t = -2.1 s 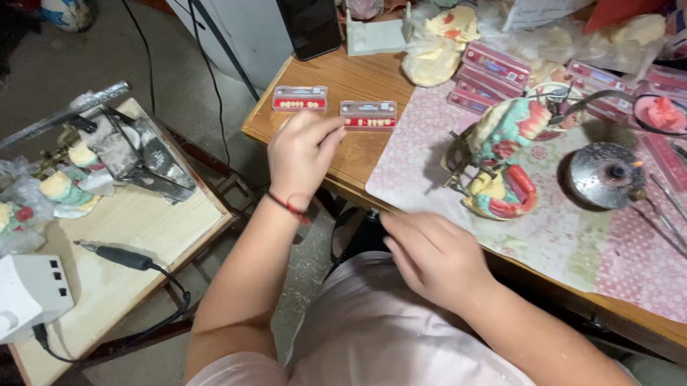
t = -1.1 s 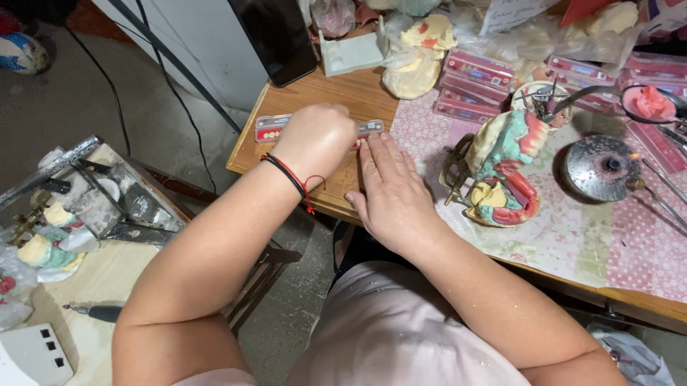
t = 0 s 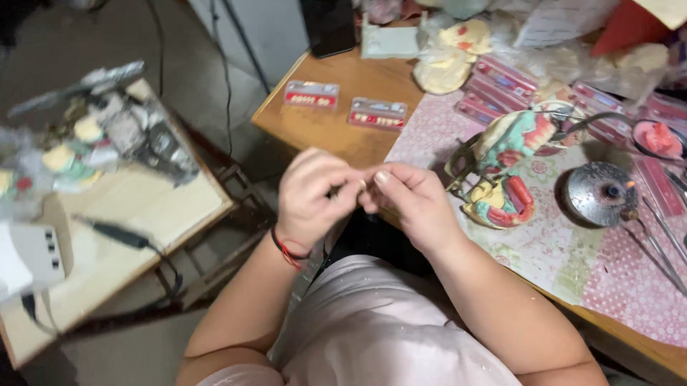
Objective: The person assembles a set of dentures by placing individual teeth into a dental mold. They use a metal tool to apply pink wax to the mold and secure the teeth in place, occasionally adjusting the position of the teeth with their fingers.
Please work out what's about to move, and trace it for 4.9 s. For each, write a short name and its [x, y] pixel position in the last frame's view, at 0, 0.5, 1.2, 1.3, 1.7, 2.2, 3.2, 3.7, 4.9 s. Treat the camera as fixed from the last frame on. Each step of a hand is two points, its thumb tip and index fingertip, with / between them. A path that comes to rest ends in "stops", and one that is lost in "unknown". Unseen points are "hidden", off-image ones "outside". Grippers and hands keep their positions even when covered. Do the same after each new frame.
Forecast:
small white denture tooth: hidden [305, 277] hidden hidden hidden [119, 301] [149, 296] stops
dark rotary grinder handpiece: [116, 233] [116, 233] [100, 238] [101, 233] [131, 233] [153, 284] [189, 279] stops
left hand: [362, 179]/[364, 177] [290, 290]/[289, 282] [72, 280]/[81, 280] [80, 276]/[87, 276] [73, 275]/[77, 276] [120, 303]/[117, 298] [146, 296]/[147, 297] [148, 294]/[151, 297] [150, 293]/[151, 290]
right hand: [377, 178]/[360, 178] [316, 261]/[315, 267] [128, 258]/[112, 225] [125, 241]/[108, 218] [132, 252]/[127, 239] [150, 292]/[150, 292] [170, 304]/[206, 282] [172, 305]/[207, 281] [169, 298]/[205, 284]

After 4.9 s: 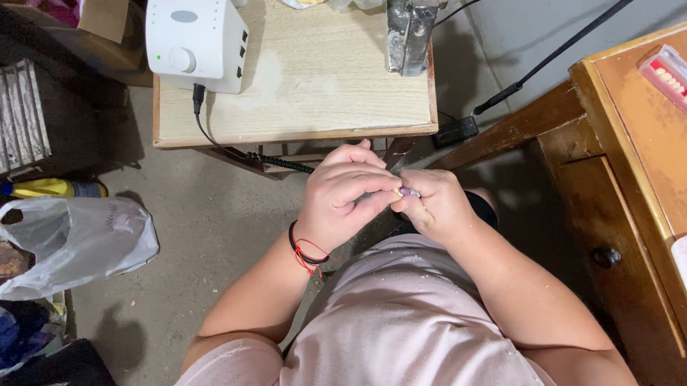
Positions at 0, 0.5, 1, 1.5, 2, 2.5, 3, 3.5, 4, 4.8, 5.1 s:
dark rotary grinder handpiece: [415, 194] [415, 193] [415, 197] [414, 195] [415, 196] [413, 196] [415, 194] [437, 182] [440, 185] [417, 153] [422, 147]
left hand: [396, 189]/[398, 186] [396, 190]/[395, 189] [395, 193]/[391, 194] [395, 194]/[392, 196] [395, 196]/[394, 194] [396, 195]/[395, 190] [394, 190]/[393, 185] [398, 187]/[395, 181] [403, 195]/[403, 189] [202, 107]/[221, 101] [202, 95]/[223, 99]
right hand: [389, 200]/[409, 202] [388, 200]/[409, 199] [389, 205]/[414, 199] [388, 207]/[409, 196] [390, 201]/[411, 201] [387, 201]/[405, 204] [392, 194]/[403, 200] [397, 191]/[397, 194] [405, 194]/[404, 196] [387, 178]/[416, 143] [385, 169]/[413, 152]

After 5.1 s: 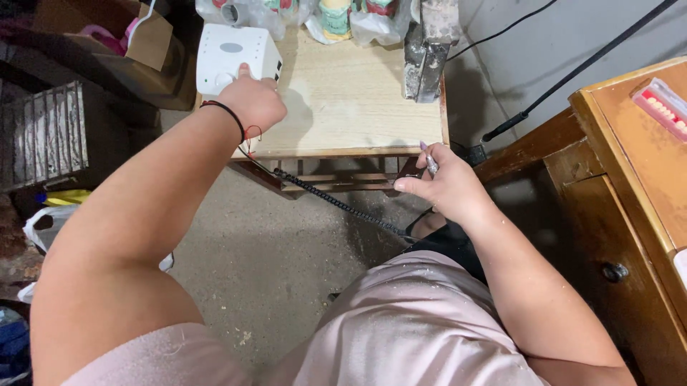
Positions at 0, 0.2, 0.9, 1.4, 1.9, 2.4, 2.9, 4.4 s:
dark rotary grinder handpiece: [432, 165] [432, 179] [294, 98] [290, 108] [290, 108] hidden hidden hidden
left hand: [238, 115]/[255, 119] [320, 163]/[326, 162] [305, 128]/[301, 129] [540, 295]/[548, 275] [510, 214]/[502, 206] outside outside outside
right hand: [397, 184]/[423, 169] [396, 169]/[413, 155] [408, 174]/[409, 154] [390, 207]/[393, 189] [606, 338]/[619, 325] outside outside outside

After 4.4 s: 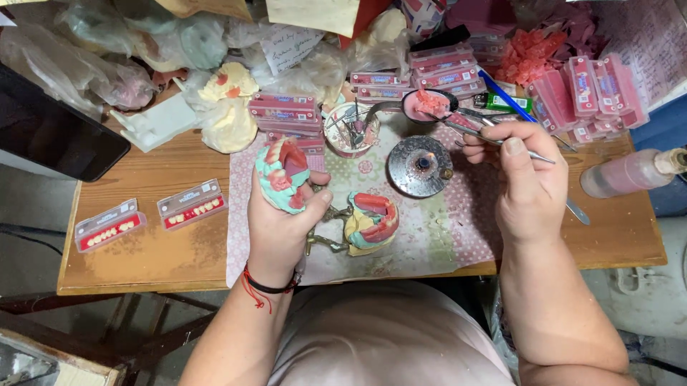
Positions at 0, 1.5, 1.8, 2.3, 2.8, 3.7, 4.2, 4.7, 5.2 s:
thin metal wax tool: [502, 145] [502, 139] [499, 139] [516, 138] [516, 143] [443, 226] [446, 223] [432, 237] [427, 233]
green upper dental mold with teeth: [283, 175] [286, 179] [285, 179] [288, 180] [283, 180] [253, 177] [255, 175] [252, 176] [255, 186]
left hand: [328, 193]/[295, 152] [329, 196]/[294, 152] [329, 196]/[292, 150] [329, 197]/[294, 153] [328, 197]/[290, 150] [305, 183]/[269, 151] [306, 182]/[262, 150] [302, 183]/[258, 150] [304, 190]/[252, 153]
right hand: [509, 139]/[491, 134] [512, 135]/[493, 131] [509, 135]/[491, 130] [533, 132]/[511, 129] [534, 138]/[510, 137] [463, 236]/[445, 227] [469, 232]/[446, 224] [451, 252]/[437, 242] [447, 247]/[432, 238]

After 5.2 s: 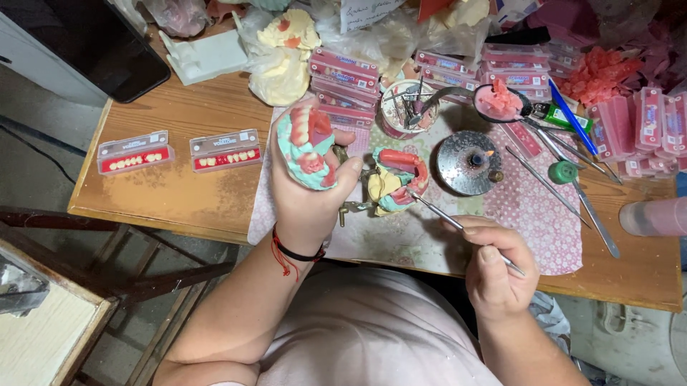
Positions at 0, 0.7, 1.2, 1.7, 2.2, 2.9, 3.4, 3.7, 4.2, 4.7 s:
thin metal wax tool: [466, 232] [538, 188] [544, 191] [546, 192] [545, 194] [472, 245] [464, 250] stops
green upper dental mold with teeth: [307, 145] [319, 142] [317, 138] [317, 144] [319, 142] [328, 146] stops
left hand: [355, 160]/[313, 109] [365, 164]/[330, 114] [367, 164]/[334, 107] [360, 170]/[331, 102] [363, 167]/[328, 113] [367, 166]/[331, 107] [367, 168]/[332, 109] [365, 166]/[333, 111] [362, 169]/[329, 112] [361, 170]/[329, 111]
right hand: [487, 250]/[470, 238] [566, 190]/[538, 184] [554, 193]/[534, 187] [560, 196]/[534, 189] [560, 198]/[535, 191] [478, 267]/[456, 248] [473, 273]/[448, 254] [471, 277]/[444, 257] stops

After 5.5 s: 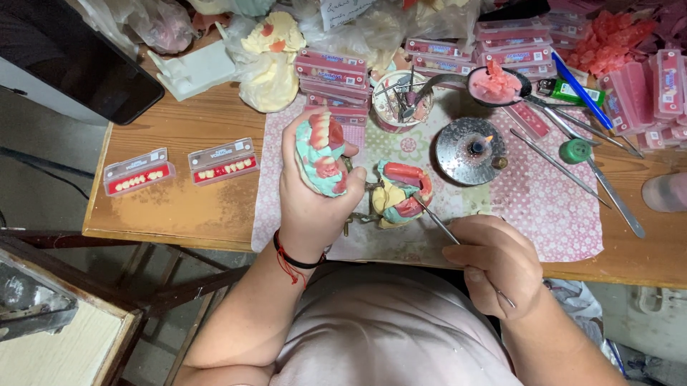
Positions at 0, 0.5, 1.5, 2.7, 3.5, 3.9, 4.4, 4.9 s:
thin metal wax tool: [463, 250] [458, 241] [539, 200] stops
green upper dental mold with teeth: [322, 153] [321, 156] [345, 153] stops
left hand: [358, 171]/[321, 115] [356, 172]/[321, 115] [375, 175]/[363, 111] [367, 176]/[356, 112] [367, 173]/[357, 114] stops
right hand: [476, 268]/[451, 251] [483, 275]/[457, 253] [493, 217]/[490, 208] [430, 207]/[431, 196] [402, 215]/[400, 203] [403, 216]/[400, 204] [403, 219]/[403, 204] [401, 213]/[404, 208]

